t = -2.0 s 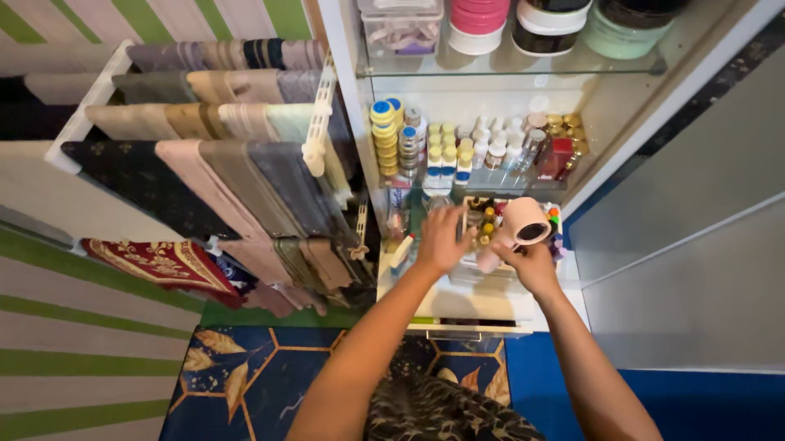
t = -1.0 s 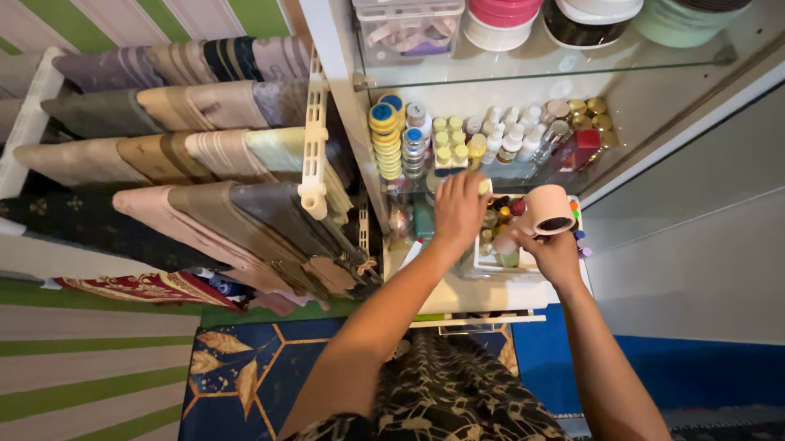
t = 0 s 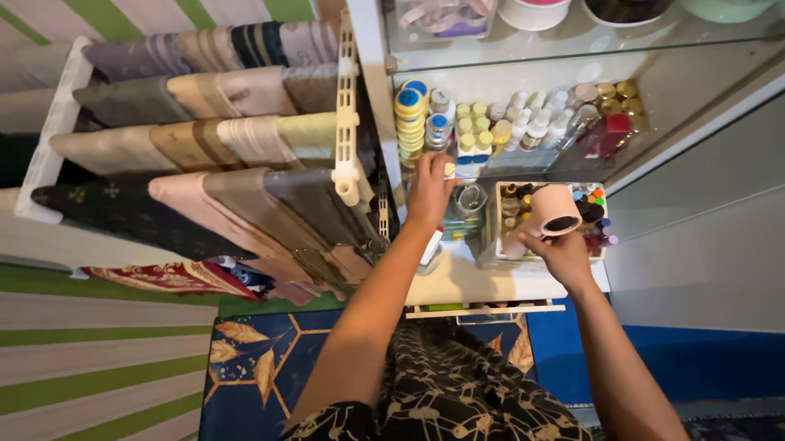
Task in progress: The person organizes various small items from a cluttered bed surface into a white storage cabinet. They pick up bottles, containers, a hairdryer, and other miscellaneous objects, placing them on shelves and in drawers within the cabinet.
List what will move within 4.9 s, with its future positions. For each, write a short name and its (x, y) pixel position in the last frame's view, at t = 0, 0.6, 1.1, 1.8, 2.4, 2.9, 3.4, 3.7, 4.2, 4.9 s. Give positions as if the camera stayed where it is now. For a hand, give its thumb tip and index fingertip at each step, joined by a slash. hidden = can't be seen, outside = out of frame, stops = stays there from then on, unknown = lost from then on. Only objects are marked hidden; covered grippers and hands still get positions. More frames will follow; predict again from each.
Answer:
pink handheld hairdryer: (549, 214) (542, 207) (507, 163) (509, 158) (514, 165) (303, 114) (312, 126) (309, 127) (295, 111) (323, 119)
left hand: (459, 181)/(448, 159) (447, 189)/(431, 165) (440, 198)/(426, 182) (442, 213)/(418, 198) (493, 221)/(473, 191) (292, 168)/(260, 155) (307, 163)/(274, 169) (310, 168)/(276, 163) (323, 131)/(265, 117) (547, 254)/(532, 245)
right hand: (523, 238)/(533, 227) (517, 229)/(527, 219) (486, 186)/(508, 188) (490, 178)/(510, 181) (510, 209)/(502, 198) (458, 139)/(469, 112) (415, 12)/outside (427, 12)/outside (588, 34)/(607, 15) (554, 238)/(543, 233)

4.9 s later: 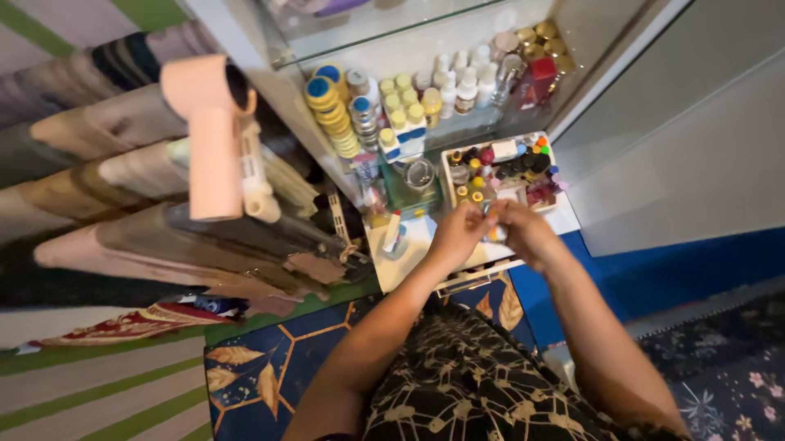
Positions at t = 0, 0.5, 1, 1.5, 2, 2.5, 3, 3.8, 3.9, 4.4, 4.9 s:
white cosmetics organizer box: (500, 179) (500, 179) (496, 176) (489, 180) (488, 180) (477, 167) (479, 168) (476, 176) stops
bunch of small white and orange bottles: (493, 228) (455, 262) (446, 270) (440, 244) (428, 251) (432, 250) hidden hidden hidden hidden hidden
left hand: (494, 224)/(479, 218) (452, 258)/(455, 264) (444, 264)/(447, 271) (432, 238)/(440, 242) (419, 245)/(423, 242) (424, 245)/(427, 243) (473, 197)/(465, 180) (489, 191)/(458, 161) (487, 191)/(459, 166) (495, 186)/(462, 170) (496, 192)/(467, 177)
right hand: (497, 207)/(488, 204) (507, 219)/(499, 222) (506, 217)/(494, 223) (504, 222)/(497, 227) (505, 220)/(498, 225) (494, 198)/(486, 204) (494, 195)/(486, 199) (492, 199)/(480, 200) (489, 201)/(481, 202) stops

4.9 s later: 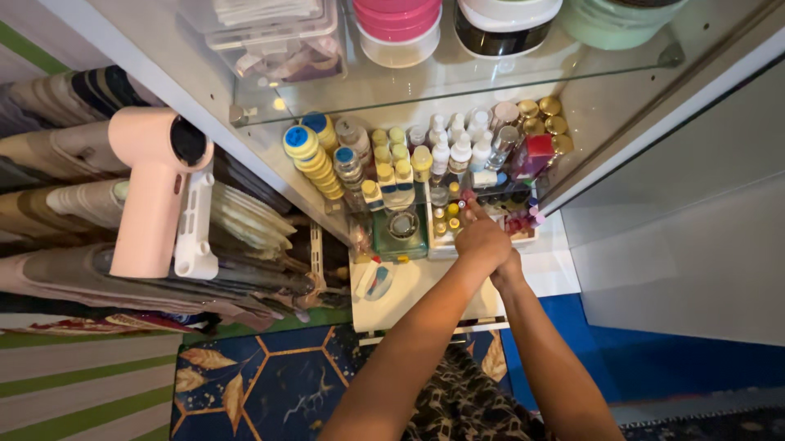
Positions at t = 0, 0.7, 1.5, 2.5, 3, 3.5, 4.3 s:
white cosmetics organizer box: (482, 217) (489, 217) (489, 217) (483, 198) (478, 194) (475, 191) (491, 315)
pink tube with red cap: hidden hidden (480, 191) (494, 262) (485, 247) (483, 245) (634, 174)
left hand: (501, 235)/(471, 212) (479, 223)/(458, 193) (452, 219)/(444, 211) (437, 235)/(435, 238) (435, 224)/(435, 230) (443, 226)/(437, 236) (537, 217)/(540, 199)
right hand: (493, 240)/(485, 233) (498, 252)/(489, 256) (473, 195)/(485, 191) (494, 223)/(489, 235) (489, 210)/(483, 223) (480, 213)/(477, 220) (603, 218)/(598, 200)

